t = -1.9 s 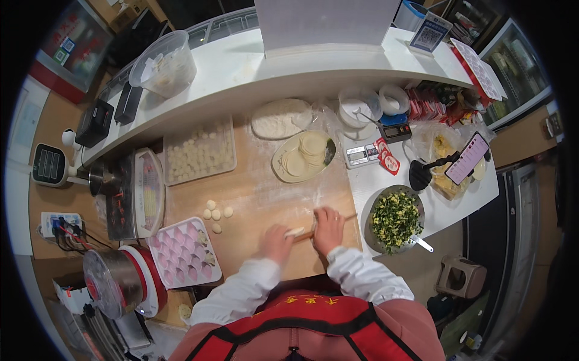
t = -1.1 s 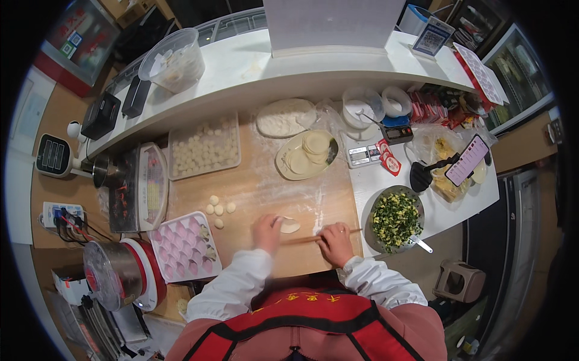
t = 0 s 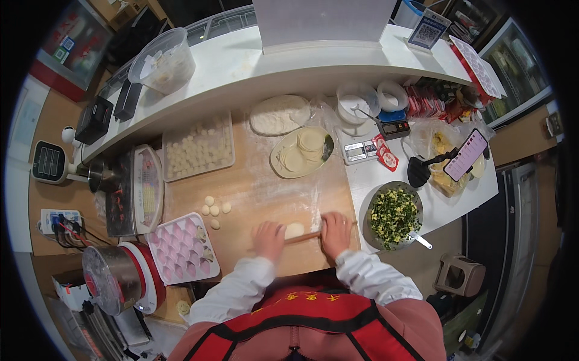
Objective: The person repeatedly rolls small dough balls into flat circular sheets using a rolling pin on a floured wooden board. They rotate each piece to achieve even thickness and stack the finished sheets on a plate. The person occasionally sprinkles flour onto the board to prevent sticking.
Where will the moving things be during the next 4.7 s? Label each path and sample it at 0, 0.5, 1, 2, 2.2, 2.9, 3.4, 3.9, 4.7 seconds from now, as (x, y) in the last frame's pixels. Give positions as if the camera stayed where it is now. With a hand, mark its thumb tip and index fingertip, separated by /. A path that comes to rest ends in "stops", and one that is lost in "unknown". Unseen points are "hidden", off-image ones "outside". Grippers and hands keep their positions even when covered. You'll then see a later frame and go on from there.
wooden rolling pin: (304, 236) (301, 226) (305, 237) (300, 238) (298, 221) (299, 230) (299, 233) (299, 232) (303, 220)
flat round dough sheet: (293, 231) (287, 227) (299, 230) (285, 234) (284, 227) (278, 190) (287, 155) stops
small dough piece: (226, 208) (226, 208) (226, 208) (226, 208) (226, 208) (226, 208) (244, 215) (266, 215) (306, 213)
left hand: (286, 223)/(281, 222) (281, 222)/(277, 221) (289, 225)/(287, 223) (276, 226)/(272, 226) (278, 224)/(274, 224) (275, 198)/(273, 193) (257, 219)/(251, 208) (273, 198)/(260, 179) (307, 210)/(303, 206)
right hand: (324, 219)/(324, 211) (324, 204)/(325, 196) (313, 241)/(316, 233) (322, 224)/(325, 216) (321, 202)/(323, 195) (318, 237)/(320, 227) (317, 237)/(318, 227) (317, 235)/(319, 226) (325, 215)/(328, 206)

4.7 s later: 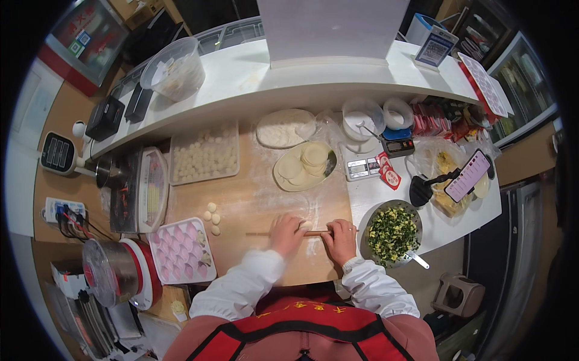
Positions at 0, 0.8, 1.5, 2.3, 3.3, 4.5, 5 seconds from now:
small dough piece: (305, 227) (305, 236) (303, 232) (301, 237) (302, 228) (286, 231) (299, 236)
left hand: (307, 223)/(303, 219) (307, 227)/(301, 227) (306, 230)/(299, 232) (304, 233)/(298, 235) (298, 237)/(295, 235) (281, 226)/(277, 226) (291, 231)/(288, 230)
right hand: (324, 229)/(328, 221) (326, 216)/(327, 208) (325, 217)/(326, 209) (323, 219)/(323, 210) (320, 218)/(320, 208) (318, 209)/(318, 200) (310, 244)/(312, 237)

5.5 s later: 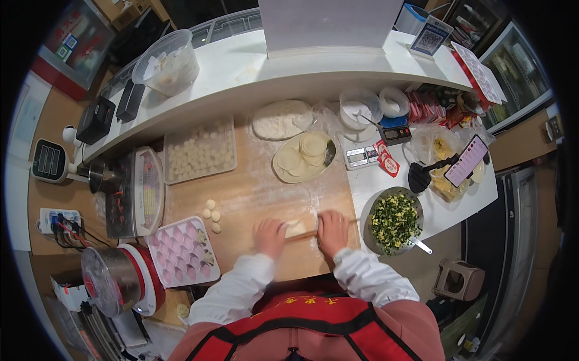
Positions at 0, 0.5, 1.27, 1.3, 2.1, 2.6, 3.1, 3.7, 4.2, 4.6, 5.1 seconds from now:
wooden rolling pin: (306, 235) (305, 228) (300, 225) (301, 229) (296, 222) (292, 239) (292, 242) (287, 237) (291, 239) (288, 237) (298, 246)
small dough piece: (294, 228) (289, 229) (296, 228) (294, 228) (284, 228) (289, 235) (294, 193) (307, 172) hidden hidden hidden
left hand: (286, 221)/(283, 219) (281, 223)/(277, 222) (290, 227)/(287, 224) (288, 227)/(285, 225) (279, 225)/(275, 224) (280, 231)/(277, 229) (278, 200)/(275, 193) (282, 247)/(282, 236) (285, 247)/(285, 237) (283, 244)/(279, 235) (276, 246)/(276, 233)
right hand: (320, 217)/(319, 211) (321, 208)/(322, 201) (311, 218)/(317, 209) (313, 222)/(318, 213) (316, 199)/(318, 192) (303, 238)/(306, 230) (311, 243)/(313, 234) (309, 179)/(309, 172) (288, 129)/(287, 126) (303, 219)/(299, 206) (317, 243)/(312, 236)

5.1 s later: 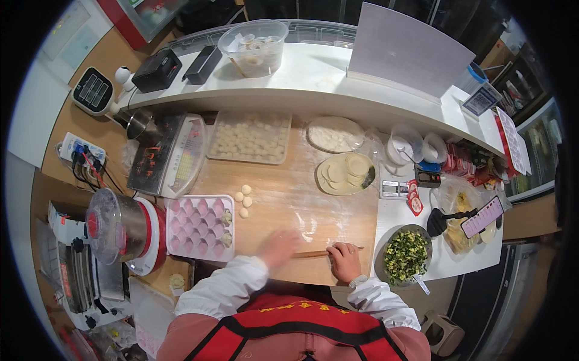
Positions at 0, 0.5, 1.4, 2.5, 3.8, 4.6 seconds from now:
wooden rolling pin: (312, 254) (310, 254) (314, 255) (313, 245) (320, 243) (319, 242)
small dough piece: (243, 212) (246, 213) hidden hidden (321, 241) (317, 241)
left hand: (292, 247)/(296, 236) (259, 224)/(257, 215) (303, 210)/(294, 188) (317, 234)/(312, 234) (319, 240)/(314, 239) (313, 239)/(309, 238)
right hand: (331, 256)/(329, 248) (330, 257)/(329, 249) (328, 259)/(328, 250) (335, 232)/(339, 223) (339, 229)/(342, 219) (337, 228)/(340, 218)

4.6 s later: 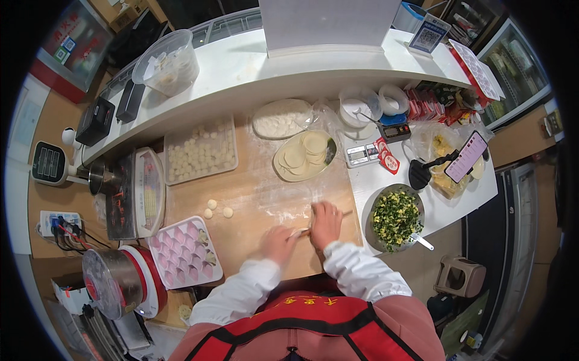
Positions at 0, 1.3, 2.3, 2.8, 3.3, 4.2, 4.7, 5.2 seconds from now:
wooden rolling pin: (302, 232) (297, 220) (302, 223) (302, 220) (301, 223) (298, 229) (299, 232) (298, 237)
small dough piece: (298, 233) (286, 228) (300, 221) (293, 226) (288, 234) (295, 226) (294, 230) (292, 157)
left hand: (295, 231)/(291, 231) (281, 228)/(275, 229) (299, 223)/(295, 222) (289, 228)/(286, 226) (282, 228)/(279, 227) (290, 227)/(286, 225) (286, 231)/(284, 228) (242, 204)/(236, 195)
right hand: (316, 212)/(315, 201) (312, 206)/(311, 195) (312, 205)/(314, 198) (320, 202)/(319, 191) (322, 203)/(321, 193) (303, 226)/(307, 216) (314, 228)/(317, 218) (314, 239)/(316, 230)

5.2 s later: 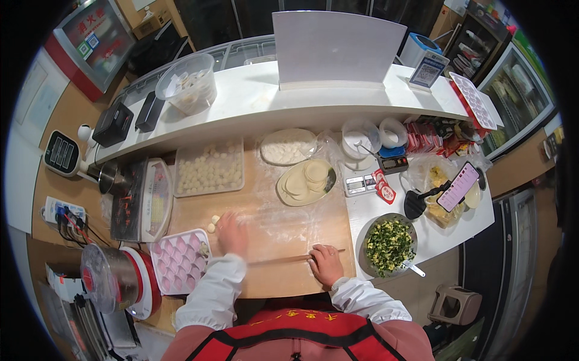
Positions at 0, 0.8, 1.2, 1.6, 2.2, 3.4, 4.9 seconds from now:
wooden rolling pin: (294, 258) (295, 259) (293, 257) (298, 249) (298, 239) (301, 238) (302, 244)
small dough piece: (230, 223) (253, 237) (264, 243) (305, 243) (308, 234) (305, 237) (298, 244)
left hand: (244, 223)/(239, 213) (281, 231)/(271, 210) (262, 239)/(259, 230) (304, 240)/(301, 234) (307, 241)/(300, 239) (302, 244)/(297, 245) (295, 246)/(290, 247)
right hand: (309, 261)/(312, 253) (308, 263)/(309, 254) (309, 260)/(310, 253) (318, 246)/(322, 236) (324, 228)/(324, 219) (323, 228)/(325, 218) (317, 229)/(316, 219)

